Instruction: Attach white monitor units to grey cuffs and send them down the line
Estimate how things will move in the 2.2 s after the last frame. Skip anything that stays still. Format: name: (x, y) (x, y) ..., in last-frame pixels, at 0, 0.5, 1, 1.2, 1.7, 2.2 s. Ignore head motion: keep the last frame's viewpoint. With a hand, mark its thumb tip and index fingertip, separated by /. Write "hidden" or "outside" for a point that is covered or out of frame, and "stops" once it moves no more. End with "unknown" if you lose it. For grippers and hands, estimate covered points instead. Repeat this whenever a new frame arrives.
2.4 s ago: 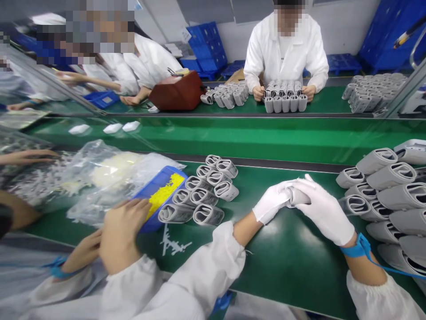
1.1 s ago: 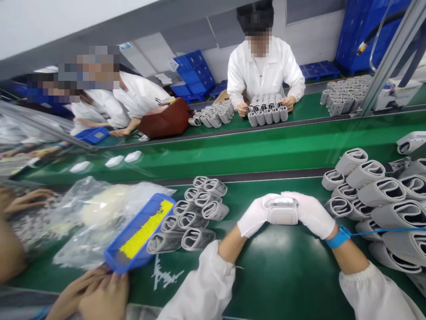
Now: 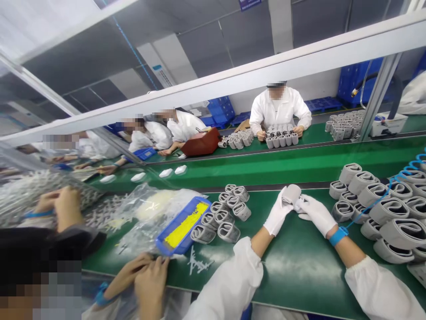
grey rolled cuff: (291, 194) (295, 197) (283, 178) (282, 175) (284, 174) (300, 174)
white monitor unit: (299, 204) (290, 184) (283, 168) (282, 167) (285, 166) (300, 166)
left hand: (295, 205)/(286, 186) (299, 207)/(289, 184) (284, 193)/(279, 181) (283, 193)/(278, 181) (280, 190)/(277, 181) (318, 211)/(317, 203)
right hand: (298, 201)/(297, 196) (296, 195)/(295, 188) (289, 169)/(287, 166) (286, 168)/(282, 164) (288, 171)/(287, 164) (270, 205)/(268, 188)

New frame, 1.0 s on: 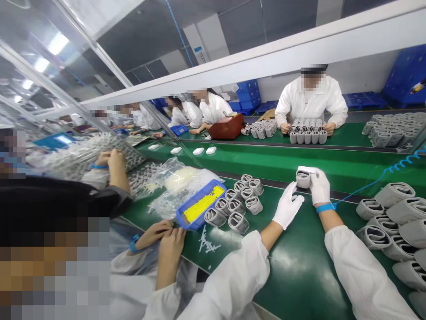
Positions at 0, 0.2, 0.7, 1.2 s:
grey rolled cuff: (304, 180) (302, 176) (305, 176) (328, 183)
white monitor unit: (306, 170) (304, 168) (309, 168) (330, 173)
left hand: (301, 197)/(298, 182) (301, 197)/(297, 182) (298, 193)/(296, 182) (340, 229)/(339, 218)
right hand: (313, 172)/(310, 167) (309, 170)/(305, 165) (310, 174)/(310, 165) (287, 210)/(288, 191)

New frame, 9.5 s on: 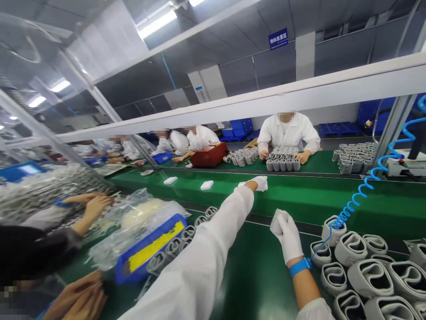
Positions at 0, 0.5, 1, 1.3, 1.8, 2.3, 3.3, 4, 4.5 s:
grey rolled cuff: (278, 223) (277, 222) (286, 220) (278, 234) (273, 243) (270, 241) (270, 242) (270, 243) (265, 251)
white monitor unit: hidden (266, 189) (277, 203) (264, 225) (256, 236) (259, 239) hidden (264, 247) (255, 255)
right hand: (278, 214)/(281, 210) (279, 213)/(281, 210) (289, 214)/(288, 208) (279, 227)/(278, 217) (274, 236)/(273, 226) (271, 236)/(271, 226) (265, 237)/(269, 227) (268, 247)/(272, 227) (267, 260)/(259, 239)

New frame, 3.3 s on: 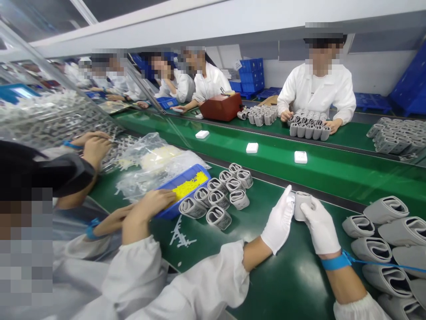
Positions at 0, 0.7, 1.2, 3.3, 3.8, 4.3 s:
grey rolled cuff: (302, 206) (298, 210) (294, 216) (297, 202) (300, 194) (324, 174)
white monitor unit: hidden (290, 212) (284, 217) hidden hidden (327, 160)
right hand: (299, 202)/(299, 193) (300, 210)/(302, 193) (296, 221)/(289, 201) unknown

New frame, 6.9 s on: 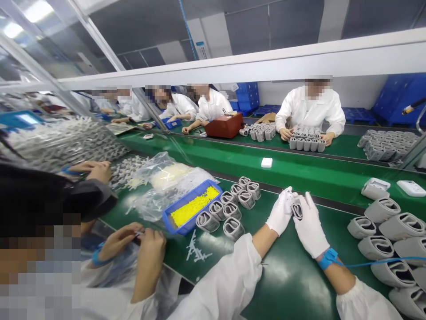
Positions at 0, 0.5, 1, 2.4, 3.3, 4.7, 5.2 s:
grey rolled cuff: (298, 210) (299, 211) (300, 210) (310, 214) (308, 215) (308, 223) (300, 215)
white monitor unit: (290, 201) (288, 198) (294, 195) (307, 212) (316, 203) (310, 211) (298, 204)
left hand: (284, 188)/(291, 188) (277, 189)/(289, 188) (283, 197)/(294, 192) (305, 214)/(305, 207) (287, 217)/(284, 228) unknown
right hand: (299, 214)/(299, 196) (297, 207)/(296, 198) (301, 205)/(296, 201) (301, 218)/(302, 203) (314, 210)/(305, 202) (307, 217)/(303, 209) (307, 204)/(303, 202)

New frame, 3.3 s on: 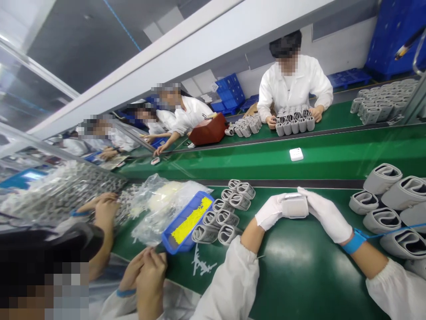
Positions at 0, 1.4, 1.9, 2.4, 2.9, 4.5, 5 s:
grey rolled cuff: (295, 208) (290, 221) (278, 214) (260, 195) (255, 163) (244, 182) (244, 182)
white monitor unit: (293, 196) (288, 208) (275, 201) (264, 173) (256, 154) (242, 172) (242, 172)
grey rolled cuff: (230, 235) (230, 235) (230, 235) (230, 235) (230, 235) (230, 235) (243, 224)
white monitor unit: (296, 155) (296, 155) (296, 155) (296, 155) (296, 155) (274, 186) (291, 193)
right hand: (307, 196)/(298, 189) (302, 205)/(298, 197) (300, 191)/(298, 189) (293, 186)/(295, 183) (280, 149)/(279, 147) (271, 187)/(273, 182) unknown

